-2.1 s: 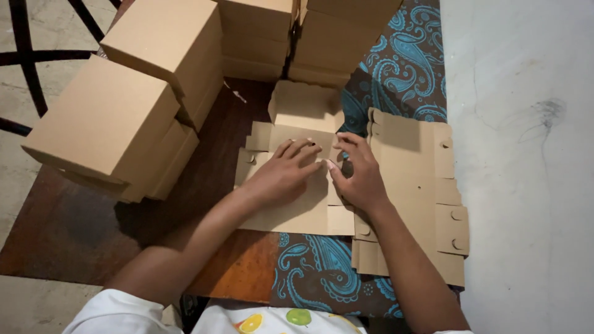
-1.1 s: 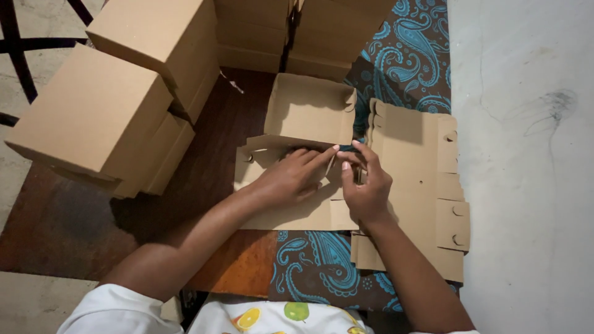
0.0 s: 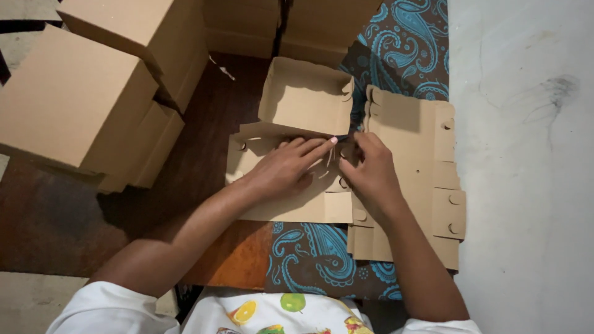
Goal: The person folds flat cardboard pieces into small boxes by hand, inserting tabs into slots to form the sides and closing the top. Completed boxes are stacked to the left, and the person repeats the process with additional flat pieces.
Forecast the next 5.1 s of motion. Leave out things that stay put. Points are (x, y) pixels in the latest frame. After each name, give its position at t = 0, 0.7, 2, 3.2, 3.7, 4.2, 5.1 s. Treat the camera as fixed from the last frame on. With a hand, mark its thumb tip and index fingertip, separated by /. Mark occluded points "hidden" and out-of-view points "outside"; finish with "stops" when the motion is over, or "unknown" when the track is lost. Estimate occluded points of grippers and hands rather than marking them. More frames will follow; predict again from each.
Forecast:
left hand: (308, 175)/(335, 140) (306, 177)/(337, 142) (322, 186)/(340, 152) (321, 180)/(335, 151) (320, 187)/(338, 159) (322, 174)/(336, 149) (322, 179)/(336, 156)
right hand: (340, 165)/(346, 143) (344, 152)/(349, 134) (343, 148)/(347, 140) (349, 144)/(357, 142) (350, 144)/(359, 138) (344, 146)/(354, 133) (344, 150)/(349, 139)

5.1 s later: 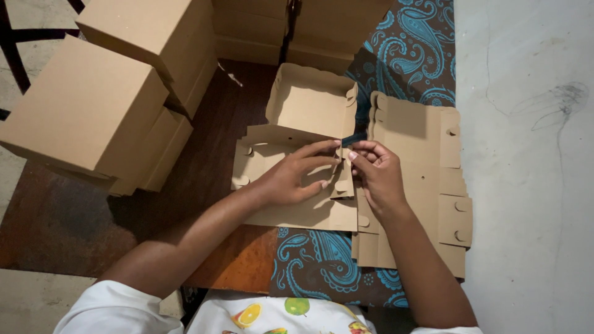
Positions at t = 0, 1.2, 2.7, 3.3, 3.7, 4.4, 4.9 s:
small brown cardboard folding box: (302, 145) (302, 146) (317, 144) (327, 142) (330, 140) (328, 135) (327, 135)
left hand: (326, 185)/(340, 162) (325, 181)/(325, 175) (285, 133)/(276, 130) (303, 149)/(296, 140) (279, 148)/(274, 137) (289, 134)/(282, 115) (286, 138)/(280, 124)
right hand: (348, 156)/(354, 145) (339, 159)/(344, 156) (294, 175)/(287, 129) (298, 168)/(289, 119) (301, 142)/(294, 125) (293, 141)/(301, 122) (294, 141)/(298, 125)

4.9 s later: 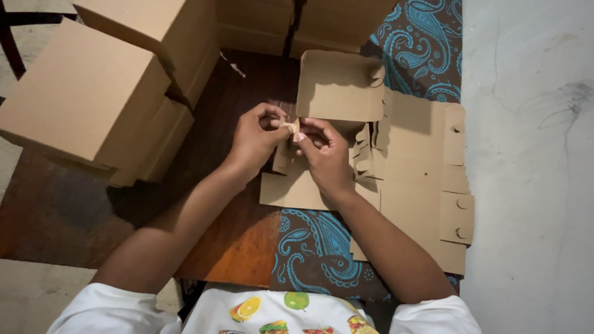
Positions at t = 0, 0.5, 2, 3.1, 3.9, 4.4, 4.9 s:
small brown cardboard folding box: (332, 128) (333, 127) (330, 127) (323, 127) (313, 139) (315, 129) (317, 132)
left hand: (291, 131)/(284, 116) (291, 129)/(286, 116) (293, 127)/(291, 119) (291, 136)/(279, 146) (274, 135)/(265, 143) (283, 120)/(270, 132) (307, 151)/(303, 148)
right hand: (300, 134)/(303, 117) (295, 137)/(303, 121) (296, 134)/(298, 117) (297, 151)/(289, 135) (363, 107)/(375, 83) (373, 112)/(378, 90) (350, 178)/(351, 151)

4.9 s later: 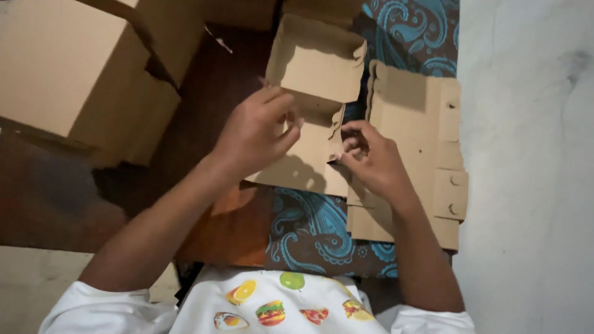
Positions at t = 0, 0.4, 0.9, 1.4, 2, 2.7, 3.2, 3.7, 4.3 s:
left hand: (296, 127)/(291, 123) (340, 191)/(335, 160) (331, 189)/(332, 185) (323, 171)/(313, 176) (337, 154)/(331, 159) (334, 153)/(336, 150) (334, 150)/(334, 141) (332, 157)/(332, 144) (326, 156)/(336, 149)
right hand: (341, 155)/(342, 127) (337, 152)/(336, 126) (342, 149)/(334, 131) (345, 146)/(343, 130) (337, 155)/(338, 137) (333, 158)/(346, 128) (332, 153)/(343, 128) (340, 154)/(342, 141) (335, 154)/(344, 146)

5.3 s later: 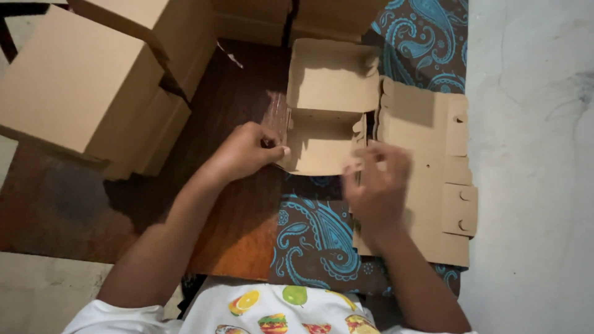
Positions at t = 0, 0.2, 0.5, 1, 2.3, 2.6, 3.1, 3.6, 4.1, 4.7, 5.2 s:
small brown cardboard folding box: (329, 109) (331, 111) (329, 114) (331, 109) (338, 120) (334, 117) (338, 117) (341, 118) (345, 117) (336, 117) (329, 107)
left hand: (284, 151)/(280, 156) (287, 155)/(285, 160) (285, 157)/(282, 159) (279, 140)/(277, 145) (286, 159)/(289, 158) (287, 157)/(287, 160) (287, 155)/(289, 150) (288, 155)/(288, 151) (289, 149)/(290, 144) (289, 155)/(279, 154) (287, 144)/(276, 149)
right hand: (354, 162)/(357, 155) (282, 190)/(285, 171) (272, 183)/(279, 183) (288, 178)/(283, 150) (298, 162)/(291, 154) (296, 156)/(289, 150) (296, 159)/(301, 137) (296, 154)/(301, 140) (298, 149)/(299, 142) (300, 161)/(298, 149) (376, 95)/(388, 78)

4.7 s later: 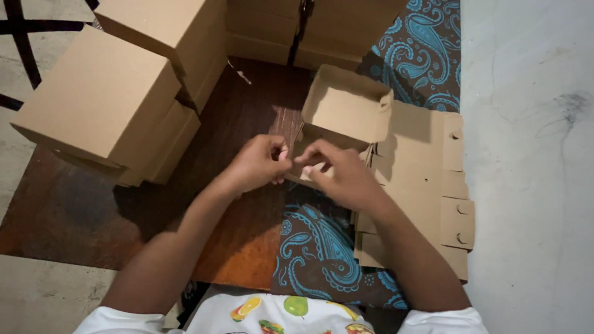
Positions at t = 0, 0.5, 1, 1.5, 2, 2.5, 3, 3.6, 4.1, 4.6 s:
small brown cardboard folding box: (340, 130) (333, 121) (326, 139) (328, 145) (324, 150) (323, 153) (320, 155) (325, 154) (322, 160) (286, 30)
left hand: (294, 165)/(284, 164) (293, 154)/(282, 159) (279, 132)/(284, 104) (277, 146)/(297, 123) (289, 174)/(296, 138) (279, 178)/(297, 141) (289, 183)/(296, 146) (302, 191)/(329, 155) (306, 177)/(348, 156) (288, 120)/(321, 45)
right hand: (306, 171)/(303, 159) (377, 110)/(388, 95) (368, 144)/(359, 111) (377, 153)/(359, 132) (362, 172)/(356, 150) (359, 181)/(354, 157) (354, 201)/(349, 168) (345, 195)/(352, 171) (416, 172)/(388, 134) (416, 171)/(392, 125)

